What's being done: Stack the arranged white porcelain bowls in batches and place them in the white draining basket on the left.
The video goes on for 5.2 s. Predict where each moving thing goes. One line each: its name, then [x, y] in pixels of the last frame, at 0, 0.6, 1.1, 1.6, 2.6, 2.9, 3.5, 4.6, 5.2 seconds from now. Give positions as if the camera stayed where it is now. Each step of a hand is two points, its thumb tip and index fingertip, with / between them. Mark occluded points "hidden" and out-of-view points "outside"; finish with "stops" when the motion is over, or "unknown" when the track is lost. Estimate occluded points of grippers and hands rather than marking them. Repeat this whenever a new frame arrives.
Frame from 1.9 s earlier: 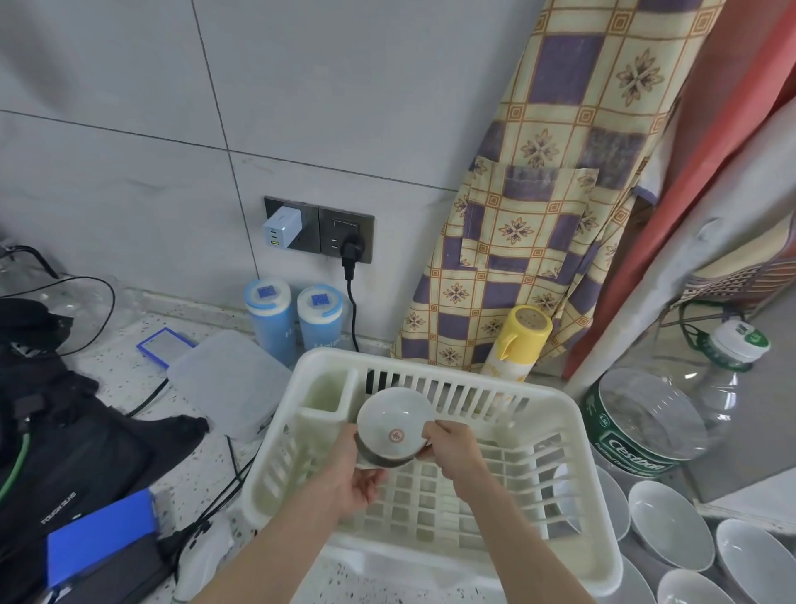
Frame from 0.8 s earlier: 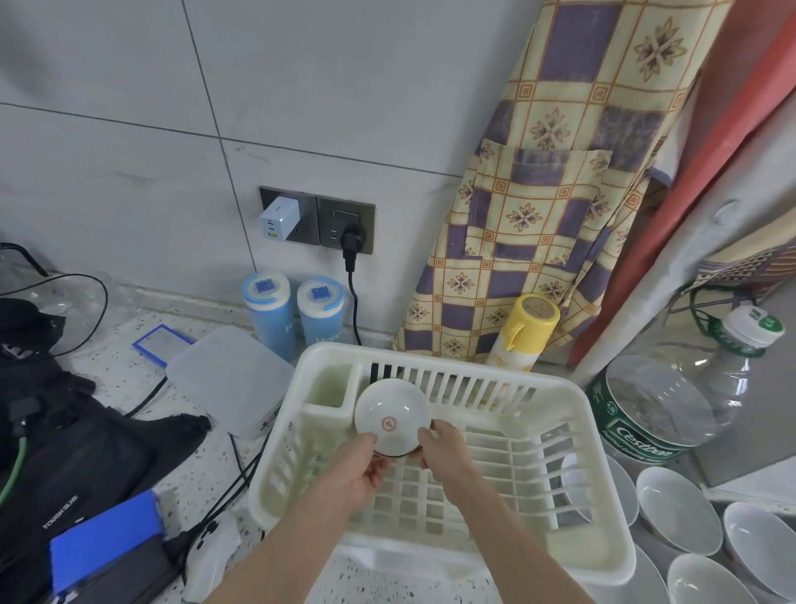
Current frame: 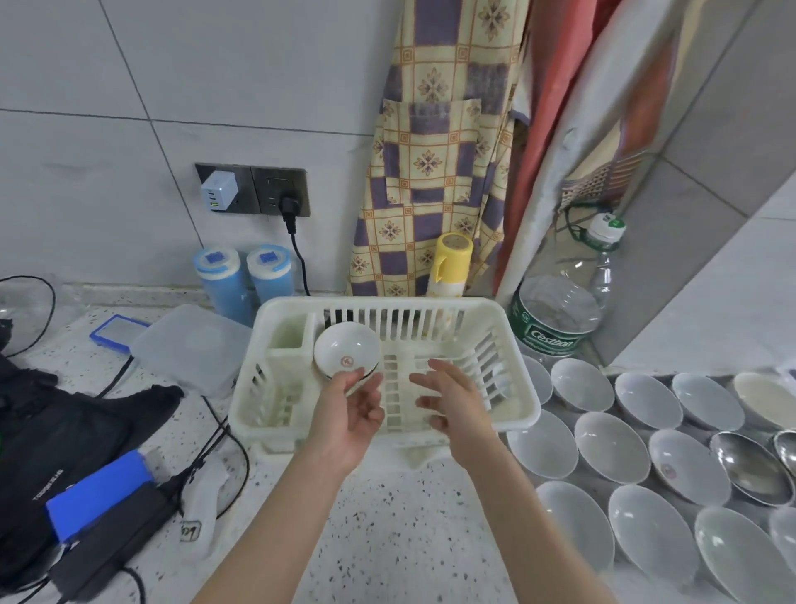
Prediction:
white porcelain bowl: [577, 523] [577, 523] [581, 533] [586, 538] [337, 385] [305, 350] [307, 312] [317, 320] [344, 341]
white porcelain bowl: [653, 533] [653, 533] [653, 533] [657, 535] [471, 334] [389, 331] [358, 341] [355, 354] [352, 374]
left hand: [367, 377]/[369, 371] [504, 541]/[507, 546] [558, 565]/[549, 552] [554, 578]/[549, 553] [313, 417]/[323, 411] [285, 379]/[294, 373] [291, 341]/[301, 334] [297, 347]/[311, 338] [317, 355]/[324, 352]
right hand: [426, 377]/[426, 362] [620, 516]/[606, 511] [666, 572]/[657, 586] [675, 579]/[662, 576] [493, 359]/[478, 364] [419, 341]/[404, 361] [385, 346]/[378, 352] [382, 345]/[381, 343] [381, 344]/[372, 338]

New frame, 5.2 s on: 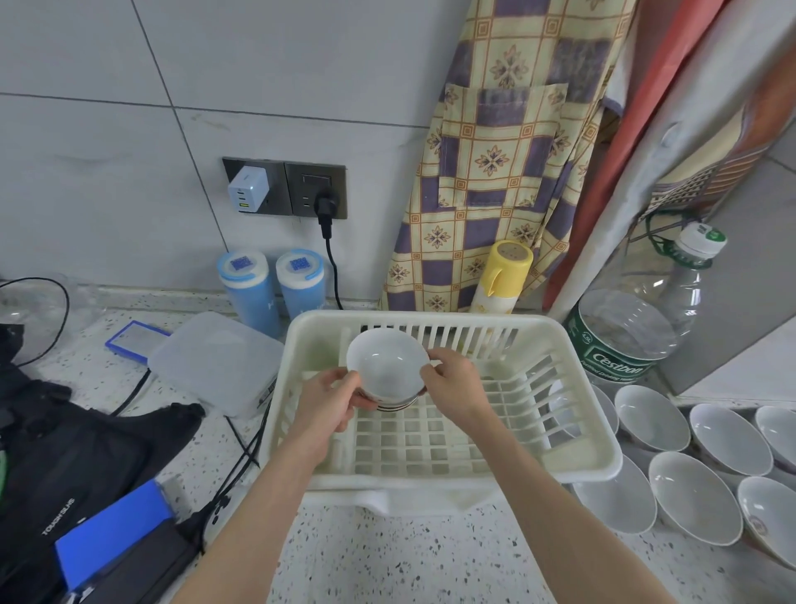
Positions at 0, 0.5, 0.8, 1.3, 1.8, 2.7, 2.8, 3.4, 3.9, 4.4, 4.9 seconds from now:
white porcelain bowl: [617, 496] [617, 496] [617, 496] [617, 496] [617, 496] [617, 496] [617, 496] [617, 496] [607, 487] [618, 521] [649, 566]
cream-white porcelain bowl: [695, 498] [695, 498] [695, 498] [695, 498] [695, 498] [695, 498] [695, 498] [695, 498] [693, 497] [703, 518] [752, 461]
left hand: [356, 381]/[363, 375] [366, 373]/[356, 356] [368, 378]/[360, 361] [375, 385]/[357, 356] [387, 398]/[358, 351] [364, 366]/[357, 361] [387, 372]/[386, 378] [615, 521]/[605, 537] [609, 520]/[597, 513] [613, 569]/[602, 544] [607, 598]/[607, 562]
right hand: [428, 369]/[416, 360] [429, 373]/[424, 364] [432, 372]/[424, 364] [431, 365]/[435, 372] [419, 376]/[416, 390] [505, 417]/[486, 410] [556, 427]/[531, 418] [704, 549]/[692, 568] [713, 537]/[700, 530] [731, 570]/[710, 560] [772, 531]/outside

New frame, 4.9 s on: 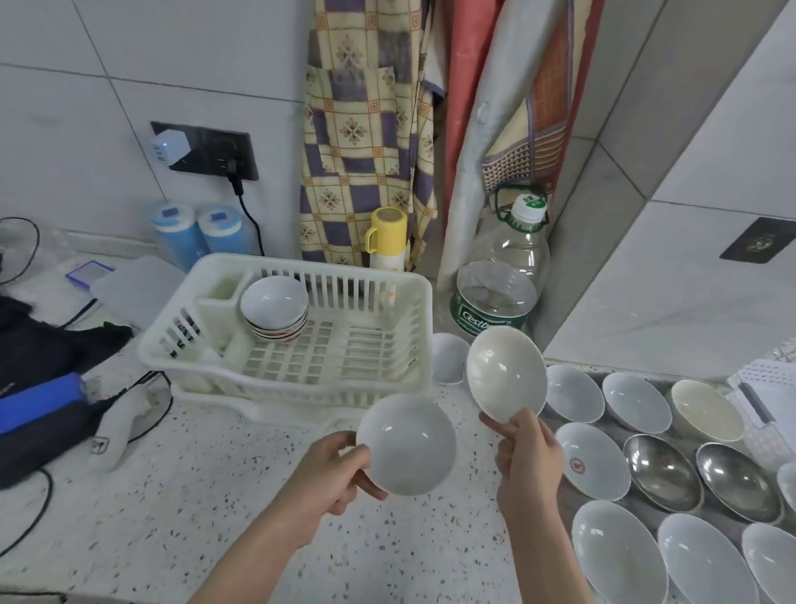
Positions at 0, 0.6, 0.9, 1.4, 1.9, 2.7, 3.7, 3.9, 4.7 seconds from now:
white porcelain bowl: [405, 443] [259, 316] [266, 285] [272, 279] [282, 285] [322, 292] [347, 310] [343, 316] [337, 316]
cream-white porcelain bowl: [506, 374] [356, 313] [345, 323] [340, 325] [341, 323] [316, 327] stops
left hand: [363, 461]/[378, 440] [227, 342]/[238, 326] [242, 309]/[250, 294] [251, 306]/[261, 291] [259, 309]/[270, 301] [293, 308]/[307, 305] [317, 324]/[315, 335] [309, 328]/[310, 339] [317, 333]/[323, 346]
right hand: [509, 427]/[515, 435] [381, 326]/[371, 339] [368, 335]/[361, 342] [363, 344]/[357, 338] [360, 341]/[355, 337] [346, 287]/[345, 292] [375, 315]/[362, 332] [371, 315]/[366, 336] [359, 313]/[353, 320]

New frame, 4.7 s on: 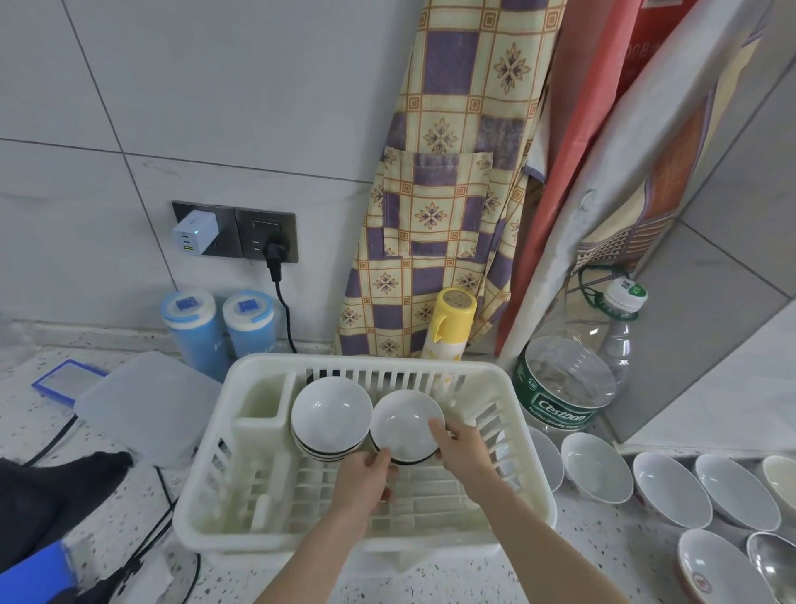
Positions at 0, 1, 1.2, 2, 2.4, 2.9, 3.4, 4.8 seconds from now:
white porcelain bowl: [544, 460] [544, 460] [544, 460] [533, 461] [575, 521] [598, 533] [374, 452] [337, 409]
white porcelain bowl: [596, 467] [596, 467] [596, 467] [612, 472] [675, 471] [737, 426] [541, 427] [420, 432]
left hand: [385, 448]/[394, 464] [455, 519]/[468, 526] [573, 560]/[576, 575] [532, 493]/[525, 481] [551, 549]/[555, 549] [550, 559]/[553, 557] [345, 491]/[355, 485] [316, 440]/[320, 427]
right hand: [432, 417]/[425, 426] [579, 462]/[563, 455] [643, 495]/[630, 495] [616, 506]/[603, 503] [664, 508]/[652, 506] [693, 453]/[690, 466] [530, 437]/[519, 445] [438, 430]/[431, 419]

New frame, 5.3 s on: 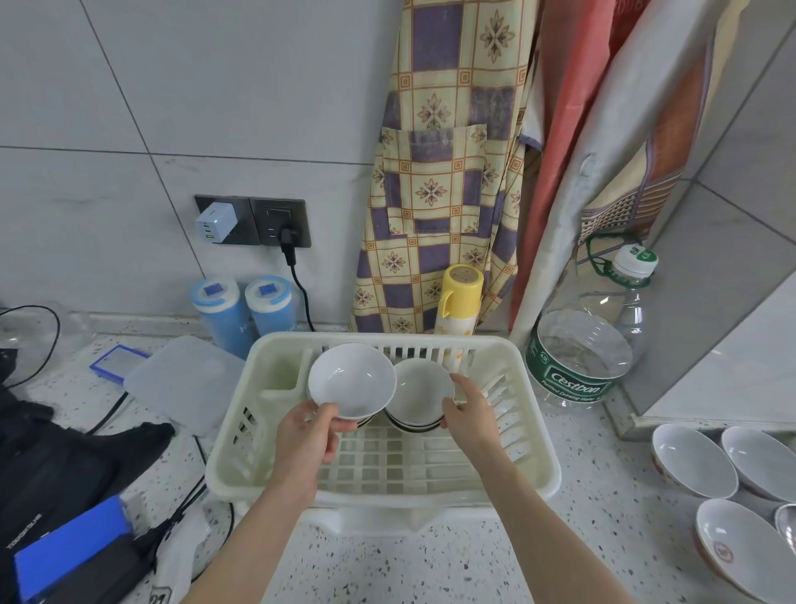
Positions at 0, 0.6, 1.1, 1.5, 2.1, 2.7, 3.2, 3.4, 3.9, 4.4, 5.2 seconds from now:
white porcelain bowl: [352, 381] [392, 380] [426, 387] [426, 381] [421, 389] stops
left hand: [334, 408]/[339, 399] [370, 403]/[375, 397] [403, 394]/[411, 401] [393, 419]/[397, 431] [395, 409]/[396, 419] [400, 409]/[402, 417] [397, 423]/[400, 423] [385, 431]/[392, 428] [476, 523]/[476, 523] outside outside
right hand: [448, 400]/[449, 373] [452, 375]/[437, 374] [461, 394]/[451, 381] [459, 390]/[457, 377] [451, 387]/[453, 381] [447, 389]/[442, 416] [447, 391]/[443, 422] [460, 385]/[465, 388] [575, 478]/[564, 460] outside/[779, 548] outside

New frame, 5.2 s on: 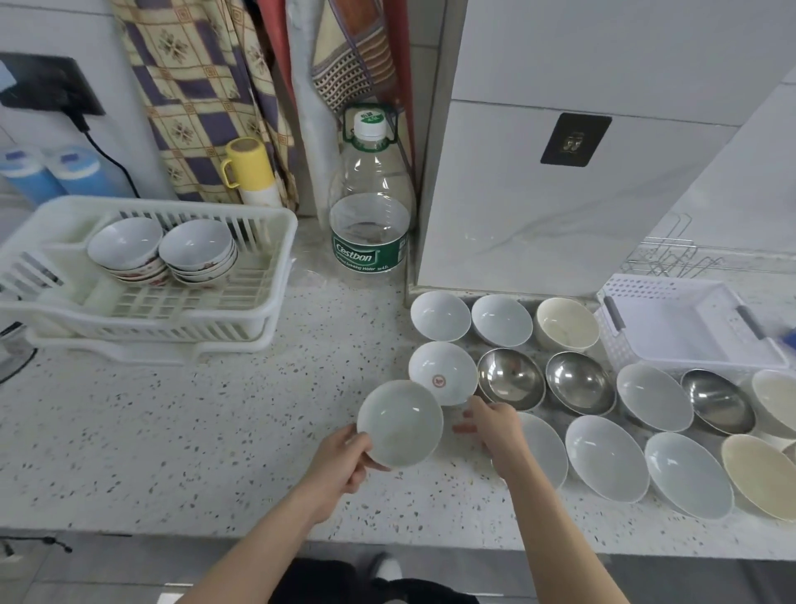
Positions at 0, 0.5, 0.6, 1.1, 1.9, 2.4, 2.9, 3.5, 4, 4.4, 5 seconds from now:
larger white porcelain bowl: [399, 423] [351, 391] [332, 386] [121, 287] [22, 212] [61, 221] [65, 224] [69, 226] [88, 242] [82, 237] [83, 238]
red-patterned white bowl with emblem: [443, 372] [447, 373] [443, 375] [287, 272] [129, 285] [141, 292] [134, 296] [151, 303] stops
left hand: [366, 446]/[377, 430] [319, 419]/[332, 403] [297, 413]/[314, 397] [89, 325]/[109, 320] [7, 246]/[21, 236] [35, 251]/[50, 238] [40, 253]/[53, 242] [43, 253]/[59, 244] [55, 260]/[75, 254] stops
right hand: [472, 405]/[467, 424] [454, 408]/[451, 404] [450, 405]/[448, 402] [299, 308]/[292, 301] [157, 286]/[167, 288] [168, 286]/[177, 290] [167, 298]/[167, 298] [183, 313]/[180, 315] [200, 311]/[185, 316] [169, 327]/[188, 317] [165, 324]/[192, 308]

